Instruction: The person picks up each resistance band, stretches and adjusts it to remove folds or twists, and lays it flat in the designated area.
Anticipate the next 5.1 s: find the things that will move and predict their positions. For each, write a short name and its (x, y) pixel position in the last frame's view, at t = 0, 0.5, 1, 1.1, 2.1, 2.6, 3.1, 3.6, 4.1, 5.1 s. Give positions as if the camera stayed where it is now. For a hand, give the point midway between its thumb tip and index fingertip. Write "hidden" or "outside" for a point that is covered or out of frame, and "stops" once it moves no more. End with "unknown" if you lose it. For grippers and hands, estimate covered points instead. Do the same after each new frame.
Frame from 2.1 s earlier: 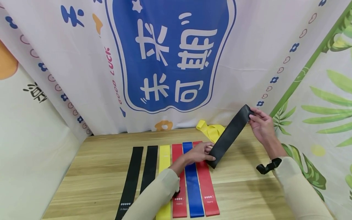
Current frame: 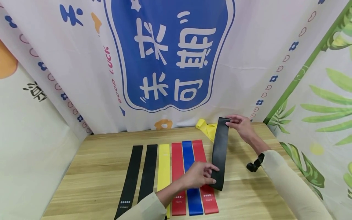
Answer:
black resistance band: (219, 153) (217, 160) (215, 164) (215, 165) (216, 169) (216, 171) stops
left hand: (213, 176) (216, 186) (216, 191) (216, 192) (218, 199) (220, 202) (218, 201) (208, 168) (193, 140) (196, 128)
right hand: (221, 120) (211, 128) (207, 134) (206, 135) (204, 139) (204, 141) (205, 139) (213, 133) (217, 130) (213, 130)

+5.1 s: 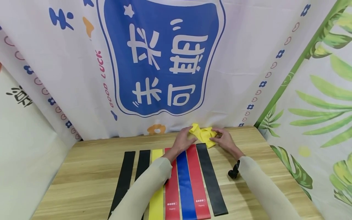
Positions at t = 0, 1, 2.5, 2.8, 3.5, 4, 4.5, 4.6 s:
left hand: (189, 132) (192, 133) (186, 127) (185, 123) (184, 123) stops
right hand: (206, 134) (203, 135) (208, 133) (213, 131) (214, 133) (215, 135) (215, 133) (216, 132)

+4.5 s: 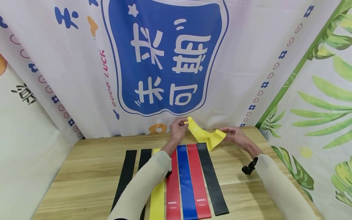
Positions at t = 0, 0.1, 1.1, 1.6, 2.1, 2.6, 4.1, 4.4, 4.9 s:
left hand: (184, 122) (184, 122) (187, 118) (187, 118) (182, 119) (174, 121) (170, 123) (173, 124) (178, 125)
right hand: (216, 133) (217, 132) (218, 131) (221, 128) (221, 128) (223, 130) (230, 144) stops

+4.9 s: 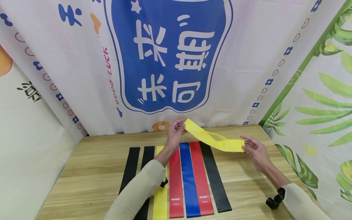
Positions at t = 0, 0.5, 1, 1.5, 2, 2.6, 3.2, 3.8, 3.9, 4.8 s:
yellow resistance band: (213, 140) (215, 144) (216, 146) (216, 147) (218, 148) (219, 147) (224, 152) (225, 162) (225, 162) (227, 169)
left hand: (180, 123) (183, 124) (185, 126) (186, 126) (186, 130) (187, 128) (195, 128) (203, 134) (204, 135) (210, 139)
right hand: (235, 141) (236, 150) (237, 154) (238, 162) (242, 162) (243, 162) (246, 168) (242, 180) (241, 181) (238, 191)

